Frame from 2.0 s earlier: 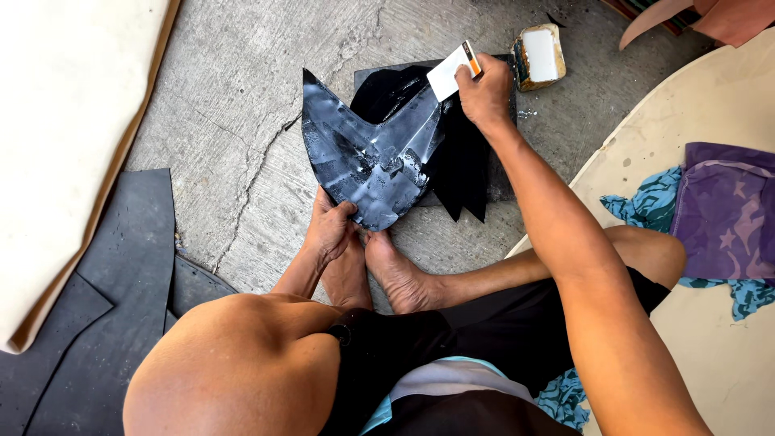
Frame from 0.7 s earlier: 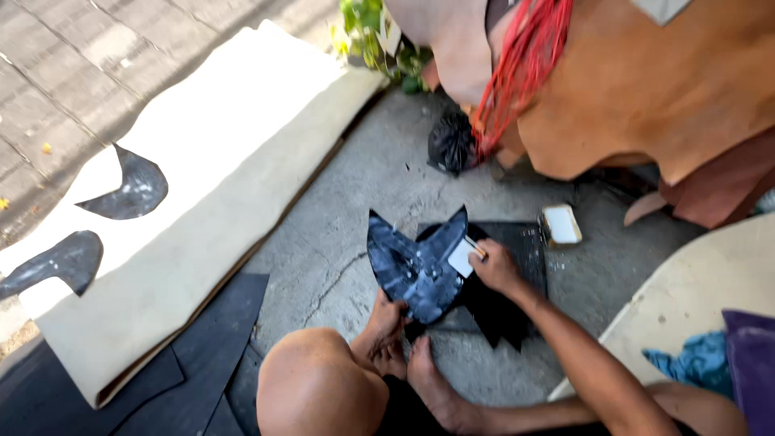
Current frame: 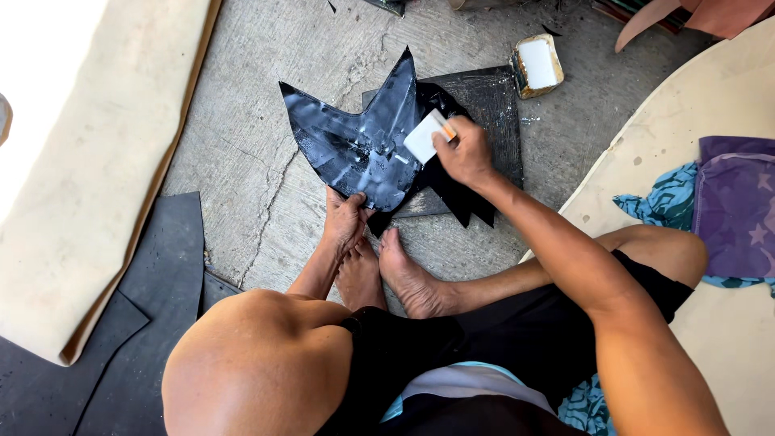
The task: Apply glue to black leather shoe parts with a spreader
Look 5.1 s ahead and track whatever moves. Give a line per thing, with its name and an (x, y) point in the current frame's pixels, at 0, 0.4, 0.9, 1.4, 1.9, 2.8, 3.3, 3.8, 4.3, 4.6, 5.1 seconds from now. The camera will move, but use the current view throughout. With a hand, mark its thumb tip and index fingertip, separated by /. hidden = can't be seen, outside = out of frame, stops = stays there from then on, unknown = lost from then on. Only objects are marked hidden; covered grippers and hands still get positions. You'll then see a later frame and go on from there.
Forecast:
white plastic spreader card: (429, 136) (414, 163) (432, 114) (417, 133) (422, 104) (416, 116) (435, 99) (428, 111) (447, 116) (447, 116) (434, 104)
black V-shaped leather piece: (366, 148) (366, 148) (365, 153) (362, 155) (364, 160) (369, 157) (368, 152) (372, 156) (359, 152) (343, 169) (343, 169)
left hand: (368, 197)/(351, 174) (368, 199)/(349, 175) (367, 201)/(348, 175) (362, 202)/(346, 178) (353, 206)/(342, 182) (351, 202)/(340, 178) (351, 202)/(341, 176) (352, 201)/(342, 177) (309, 195)/(304, 171) (172, 185)/(147, 184) (110, 176)/(116, 182)
right hand: (440, 129)/(449, 138) (415, 164)/(424, 167) (442, 107)/(454, 122) (432, 123)/(438, 128) (429, 103)/(434, 109) (428, 103)/(442, 105) (435, 99)/(448, 105) (441, 102)/(453, 108) (455, 115)/(460, 126) (457, 110)/(472, 138) (443, 97)/(452, 125)

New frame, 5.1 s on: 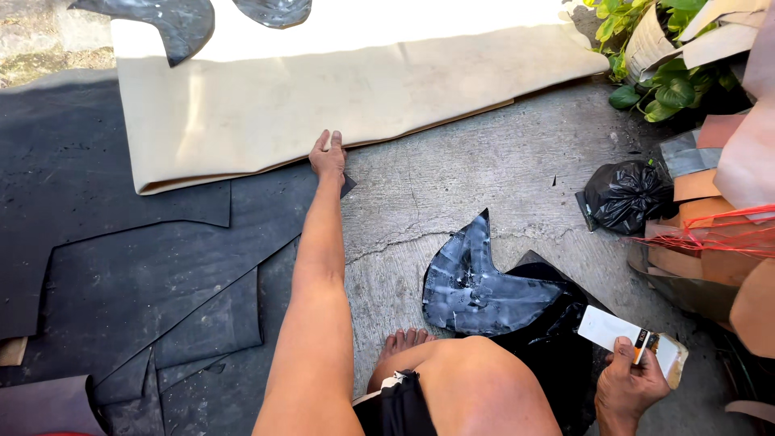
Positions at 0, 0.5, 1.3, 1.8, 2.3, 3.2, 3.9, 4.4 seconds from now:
white plastic spreader card: (613, 334) (618, 349) (650, 366) (659, 387) (572, 348) (662, 411) (556, 311) (565, 340)
black V-shaped leather piece: (477, 291) (477, 291) (477, 291) (477, 291) (475, 285) (500, 285) (491, 324) (494, 321)
left hand: (336, 131)/(326, 132) (349, 162)/(339, 153) (667, 259)/(631, 289) (611, 330)/(614, 283) (447, 294)/(421, 286) (516, 285)/(514, 282) (491, 324)/(487, 310) (481, 322)/(482, 312)
right hand: (627, 339)/(613, 361) (630, 355)/(615, 373) (653, 377)/(644, 380) (662, 400)/(651, 405) (586, 358)/(580, 366) (668, 418)/(662, 426) (575, 320)/(569, 325) (572, 347)/(570, 360)

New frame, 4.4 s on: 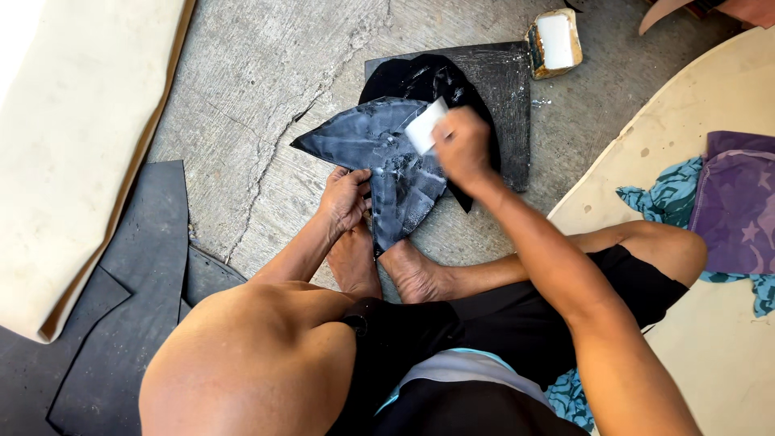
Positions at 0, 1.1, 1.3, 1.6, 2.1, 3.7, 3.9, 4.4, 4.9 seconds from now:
white plastic spreader card: (427, 126) (541, 115) (534, 118) (516, 129) (505, 127) (495, 68) (475, 73) (513, 93) (612, 69)
black V-shaped leather piece: (391, 157) (380, 116) (321, 86) (277, 111) (289, 120) outside stops
left hand: (370, 174)/(364, 164) (336, 174)/(336, 133) (270, 158)/(271, 120) (243, 175)/(238, 140) (269, 192)/(256, 170) (5, 37)/(34, 52) (123, 100)/(148, 105) (334, 138)/(326, 123) (410, 164)/(374, 119)
right hand: (438, 127)/(445, 139) (539, 122)/(544, 145) (545, 117)/(544, 139) (529, 126)/(532, 151) (512, 123)/(519, 142) (501, 63)/(512, 74) (478, 66)/(489, 84) (524, 90)/(520, 101) (621, 71)/(620, 84)

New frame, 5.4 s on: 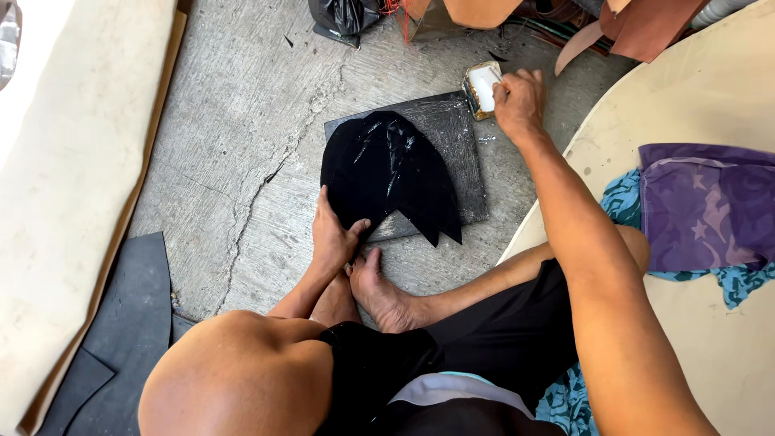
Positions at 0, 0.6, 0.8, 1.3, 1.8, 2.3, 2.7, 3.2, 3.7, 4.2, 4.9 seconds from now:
white plastic spreader card: (487, 86) (485, 86) (484, 86) (491, 83) (497, 81) (510, 82) (413, 161) (377, 180) (432, 149) (444, 146) (462, 128)
black V-shaped leather piece: (383, 167) (376, 136) (363, 154) (362, 152) (364, 171) (365, 163) (360, 171) (355, 170) (361, 171) (363, 171) (355, 170)
left hand: (368, 219)/(323, 184) (363, 179)/(358, 157) (337, 186)/(334, 175) (345, 188)/(342, 179) (355, 212)/(350, 204) (362, 207)/(347, 193) (354, 209)/(348, 212) (345, 199)/(337, 201) (343, 190)/(336, 186) (347, 188)/(339, 178) (334, 201)/(326, 188)
right hand: (499, 83)/(505, 96) (493, 91)/(501, 102) (494, 89)/(502, 100) (502, 79)/(507, 91) (508, 79)/(506, 87) (516, 80)/(516, 87) (427, 156)/(430, 165) (393, 172)/(397, 181) (438, 151)/(440, 163) (451, 149)/(451, 163) (467, 130)/(466, 142)

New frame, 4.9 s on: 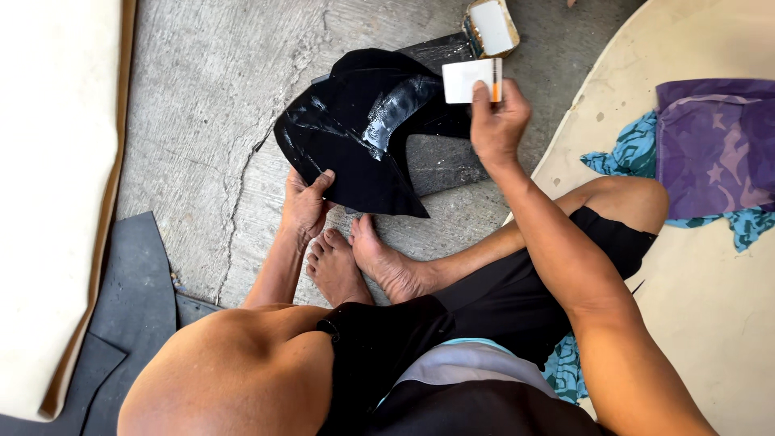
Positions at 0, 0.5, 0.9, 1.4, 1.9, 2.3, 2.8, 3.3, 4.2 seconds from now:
white plastic spreader card: (471, 81) (428, 87) (441, 85) (422, 70) (493, 26) (501, 27) (388, 116) (380, 79) (405, 46)
black V-shaped leather piece: (354, 136) (359, 143) (358, 144) (359, 146) (350, 138) (355, 134) (357, 149) (338, 145) (356, 153)
left hand: (335, 172)/(324, 158) (341, 183)/(327, 168) (330, 175)/(325, 169) (339, 186)/(328, 174) (329, 178)/(322, 158) (342, 181)/(330, 166) (347, 200)/(334, 184) (332, 190)/(325, 179) (344, 208)/(338, 187)
right hand: (477, 83)/(476, 97) (432, 91)/(438, 105) (448, 81)/(454, 97) (425, 72)/(431, 84) (506, 20)/(514, 36) (515, 23)/(521, 43) (408, 101)/(416, 112) (392, 74)/(400, 86) (409, 48)/(416, 64)

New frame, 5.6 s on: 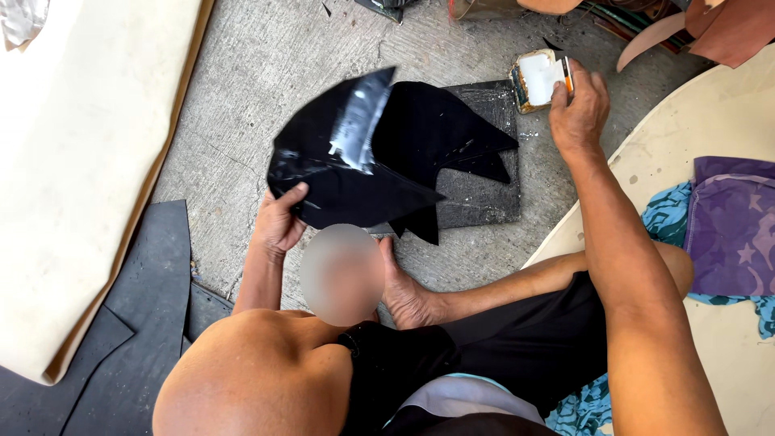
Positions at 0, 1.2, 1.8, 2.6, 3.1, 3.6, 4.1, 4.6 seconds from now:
white plastic spreader card: (549, 80) (539, 74) (549, 83) (551, 87) (555, 100) (567, 90) (587, 90) (517, 130)
black V-shaped leather piece: (333, 160) (149, 160) (411, 163) (430, 172) (429, 175) (431, 174) (416, 166) (417, 171)
stack of black leather pieces: (430, 133) (264, 145) (286, 160) stops
left hand: (310, 190)/(305, 173) (152, 206)/(148, 175) (380, 190)/(380, 174) (403, 205)/(405, 195) (408, 216)/(408, 201) (385, 187)/(411, 190) (397, 205)/(391, 182) (413, 223)/(378, 176)
right hand: (561, 85)/(575, 59) (299, 136)/(285, 114) (554, 90)/(574, 82) (563, 96)/(571, 101) (566, 109)/(574, 115) (576, 94)/(579, 109) (589, 94)/(589, 111) (532, 129)/(529, 129)

